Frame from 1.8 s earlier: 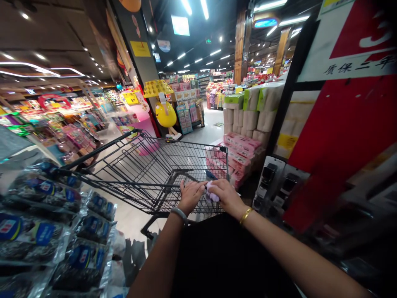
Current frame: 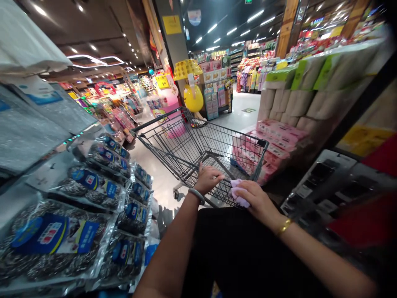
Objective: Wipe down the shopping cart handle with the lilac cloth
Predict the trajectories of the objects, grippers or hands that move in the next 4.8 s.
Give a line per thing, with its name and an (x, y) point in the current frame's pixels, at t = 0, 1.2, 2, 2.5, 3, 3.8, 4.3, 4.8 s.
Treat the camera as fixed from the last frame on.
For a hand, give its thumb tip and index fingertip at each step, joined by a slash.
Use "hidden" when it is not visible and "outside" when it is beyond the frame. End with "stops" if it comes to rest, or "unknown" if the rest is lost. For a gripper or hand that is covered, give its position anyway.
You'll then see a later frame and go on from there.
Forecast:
black wire shopping cart: (202, 154) (210, 148) (211, 146) (213, 144) (214, 144) (212, 142) (210, 140) (209, 141)
lilac cloth: (239, 192) (252, 184) (252, 180) (248, 177) (241, 179) (243, 165) (241, 170) hidden
left hand: (224, 175)/(223, 178) (243, 184)/(243, 180) (245, 178)/(238, 181) (239, 178)/(232, 182) (226, 176)/(221, 180) (234, 165)/(230, 168) (227, 168)/(224, 168) (225, 169)/(221, 169)
right hand: (241, 198)/(232, 194) (249, 189)/(254, 182) (251, 181)/(253, 176) (246, 178)/(252, 172) (241, 177)/(245, 171) (243, 166)/(248, 162) (241, 170)/(246, 166) unknown

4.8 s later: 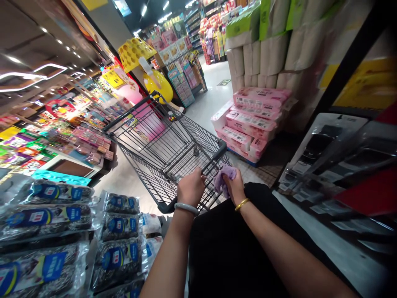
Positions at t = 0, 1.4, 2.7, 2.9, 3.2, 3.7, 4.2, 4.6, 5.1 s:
black wire shopping cart: (169, 151) (165, 157) (165, 157) (165, 157) (166, 155) (166, 158) (159, 162) (153, 166) (152, 177)
lilac cloth: hidden (198, 211) (210, 193) (211, 192) (212, 190) (214, 185) (208, 181) (210, 185) (211, 201)
left hand: (204, 177)/(200, 176) (188, 221)/(184, 211) (205, 204)/(203, 186) (203, 176)/(193, 160) (207, 163)/(201, 172) (203, 168)/(199, 184) (196, 179)/(192, 194) (190, 189)/(184, 204) (186, 204)/(179, 216)

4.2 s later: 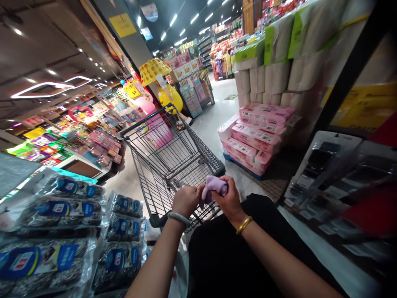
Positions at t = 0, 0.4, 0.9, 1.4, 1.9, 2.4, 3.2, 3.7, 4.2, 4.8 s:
black wire shopping cart: (172, 166) (166, 169) (165, 179) (159, 191) (157, 200) (155, 205) (160, 192) (161, 180) (167, 172) (178, 162)
lilac cloth: (214, 187) (216, 191) (216, 206) (219, 218) (214, 207) (218, 219) (215, 208) (211, 198) (208, 193) (213, 192)
left hand: (204, 184)/(198, 199) (197, 193)/(190, 208) (193, 207)/(185, 220) (200, 211)/(199, 204) (206, 212)/(203, 200) (211, 229)/(206, 215) (208, 227)/(204, 207) (201, 222)/(200, 201) (200, 216)/(197, 193) (211, 164)/(207, 158)
right hand: (215, 191)/(221, 182) (217, 195)/(222, 186) (219, 209)/(222, 198) (224, 220)/(220, 206) (217, 211)/(214, 199) (212, 218)/(215, 207) (209, 204)/(215, 195) (206, 195)/(213, 187) (206, 190)/(210, 184) (213, 188)/(213, 183)

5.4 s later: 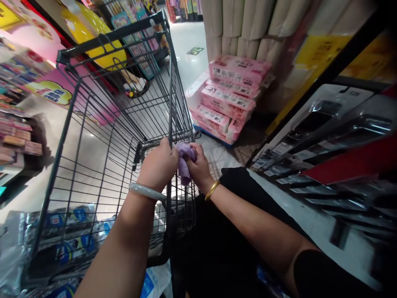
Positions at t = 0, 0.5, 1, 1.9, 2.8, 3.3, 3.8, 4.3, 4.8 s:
black wire shopping cart: (121, 137) (124, 133) (129, 131) (126, 132) (126, 131) (125, 134) (125, 135) (125, 136) (119, 142)
lilac cloth: (185, 159) (188, 158) (191, 156) (188, 152) (188, 159) (190, 163) (185, 158) (178, 161) (168, 159)
left hand: (175, 147)/(171, 146) (174, 147)/(171, 145) (174, 149)/(172, 148) (173, 149)/(172, 146) (174, 149)/(172, 147) (174, 150)/(171, 146) (172, 150)/(170, 146) (160, 153)/(161, 146) (150, 166)/(152, 154)
right hand: (183, 155)/(187, 148) (186, 157)/(193, 144) (187, 152)/(192, 140) (188, 150)/(191, 142) (189, 159)/(191, 149) (190, 160)/(192, 154) (180, 165)/(187, 148) (173, 166)/(179, 151) (161, 161)/(169, 147)

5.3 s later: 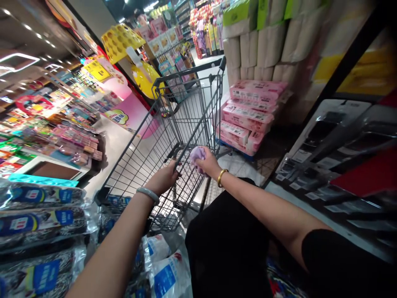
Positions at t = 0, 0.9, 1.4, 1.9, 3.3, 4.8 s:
black wire shopping cart: (174, 142) (184, 146) (182, 148) (173, 150) (174, 145) (146, 185)
lilac cloth: (197, 156) (210, 157) (207, 168) (205, 150) (216, 140) (300, 264)
left hand: (178, 174)/(181, 164) (199, 165)/(195, 167) (196, 168)/(192, 170) (184, 162)/(183, 166) (197, 145)/(195, 147) (197, 217)/(198, 191)
right hand: (195, 160)/(197, 148) (209, 160)/(210, 148) (209, 170)/(204, 158) (207, 156)/(203, 144) (224, 151)/(213, 146) (318, 290)/outside

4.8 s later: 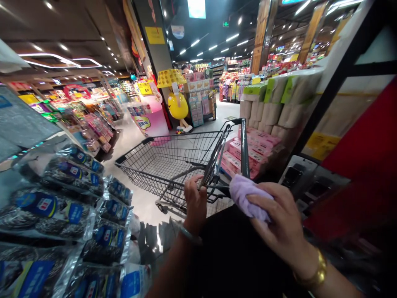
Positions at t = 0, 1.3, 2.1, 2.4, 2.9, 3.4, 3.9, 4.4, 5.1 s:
black wire shopping cart: (183, 164) (184, 167) (177, 165) (177, 164) (172, 166) (172, 166) (161, 174) (152, 180) (152, 180)
lilac cloth: (248, 197) (200, 191) (195, 176) (194, 178) (192, 179) (210, 169) (196, 165) (188, 175) (190, 178)
left hand: (205, 187)/(206, 179) (171, 202)/(176, 220) (204, 180)/(189, 168) (204, 186)/(188, 174) (185, 188)/(176, 195) (171, 191)/(164, 201) (175, 191)/(167, 201) (173, 194)/(168, 201) (171, 197)/(165, 203)
right hand: (254, 213)/(246, 204) (214, 196)/(203, 198) (203, 182)/(195, 172) (206, 183)/(197, 173) (206, 183)/(195, 176) (209, 175)/(206, 159) (200, 169)/(194, 154) (188, 185)/(183, 174) (194, 184)/(189, 175)

